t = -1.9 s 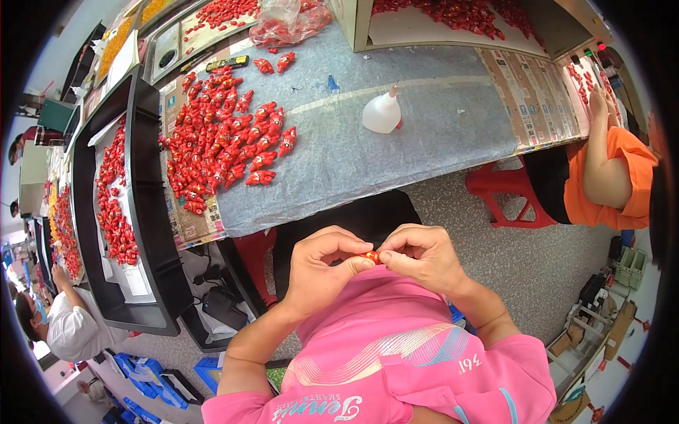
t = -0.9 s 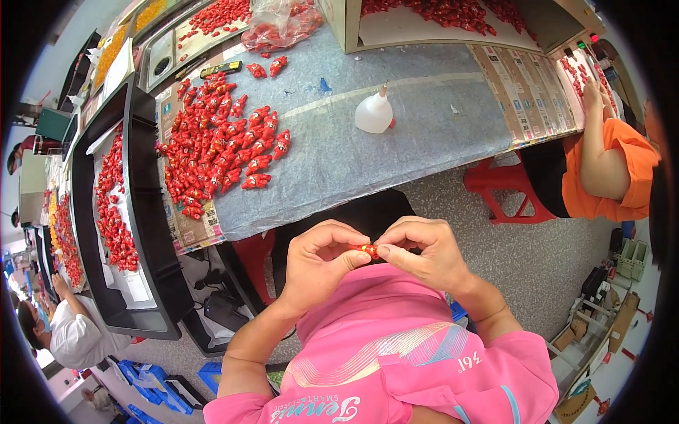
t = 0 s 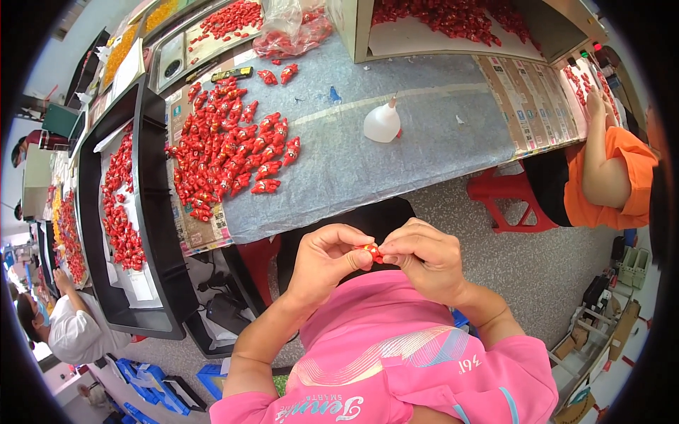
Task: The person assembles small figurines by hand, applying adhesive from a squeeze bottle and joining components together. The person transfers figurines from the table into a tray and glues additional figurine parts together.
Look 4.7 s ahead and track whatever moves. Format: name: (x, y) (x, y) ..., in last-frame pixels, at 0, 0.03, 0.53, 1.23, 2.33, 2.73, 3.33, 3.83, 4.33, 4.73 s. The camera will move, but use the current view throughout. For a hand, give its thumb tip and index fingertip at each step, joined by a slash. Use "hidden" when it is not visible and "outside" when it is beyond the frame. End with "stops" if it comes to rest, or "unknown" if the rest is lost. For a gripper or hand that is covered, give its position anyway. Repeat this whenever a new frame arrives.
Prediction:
red figurine: (372, 252) (372, 251) (372, 232) (384, 223) (235, 133) hidden hidden hidden hidden hidden
red figurine body piece: hidden hidden hidden hidden hidden hidden hidden (424, 70) (372, 195) (342, 156)
left hand: (370, 255)/(371, 243) (370, 255)/(370, 243) (362, 229)/(370, 220) (374, 222)/(380, 212) (255, 124)/(251, 117) (268, 135)/(266, 124) (355, 229)/(355, 222) (358, 229)/(357, 215) (376, 208)/(375, 182) (346, 165)/(341, 146)
right hand: (385, 257)/(387, 248) (385, 256)/(387, 247) (387, 235)/(386, 222) (399, 224)/(397, 213) (410, 200)/(403, 190) (460, 113)/(457, 102) (406, 20)/(395, 12) (417, 80)/(419, 73) (394, 207)/(391, 188) (373, 142)/(374, 106)

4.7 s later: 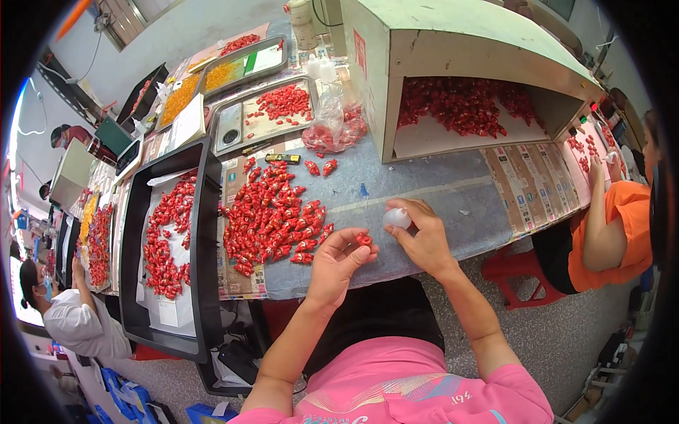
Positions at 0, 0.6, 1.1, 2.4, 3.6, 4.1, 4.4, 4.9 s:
white glue squeeze bottle: (398, 219) (434, 232) (430, 233) hidden (432, 240) stops
right hand: (390, 230)/(392, 201) (432, 242)/(436, 220) (425, 237)/(429, 222) unknown

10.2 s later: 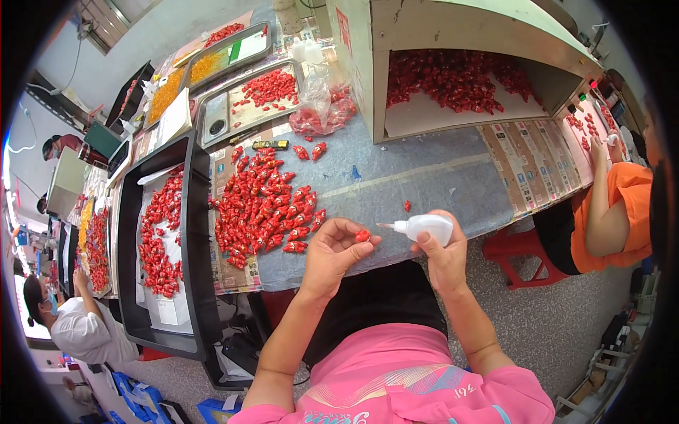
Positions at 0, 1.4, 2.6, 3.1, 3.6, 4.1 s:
white glue squeeze bottle: (426, 228) (368, 207) stops
red figurine body piece: (362, 235) (352, 280) (372, 288) (376, 291) (381, 290) (381, 288)
left hand: (370, 246)/(359, 233) (358, 289)/(350, 276) (375, 292)/(368, 283) (379, 291)/(373, 286) (378, 289)/(374, 288) (383, 292)/(379, 283)
right hand: (420, 232)/(425, 216) (418, 102)/(416, 99) (387, 292)/(386, 284) (389, 292)/(388, 288) (392, 293)/(391, 287) (395, 295)/(392, 285)

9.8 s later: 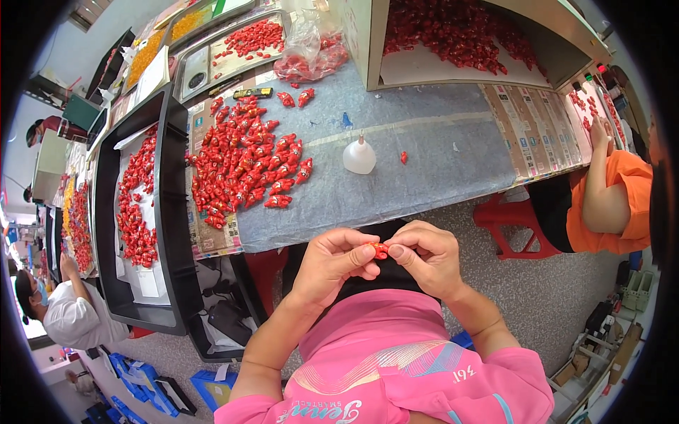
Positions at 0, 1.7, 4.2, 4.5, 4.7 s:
red figurine body piece: (377, 250) (369, 255) (365, 244) stops
small red figurine piece: (384, 251) (376, 256) (371, 243) stops

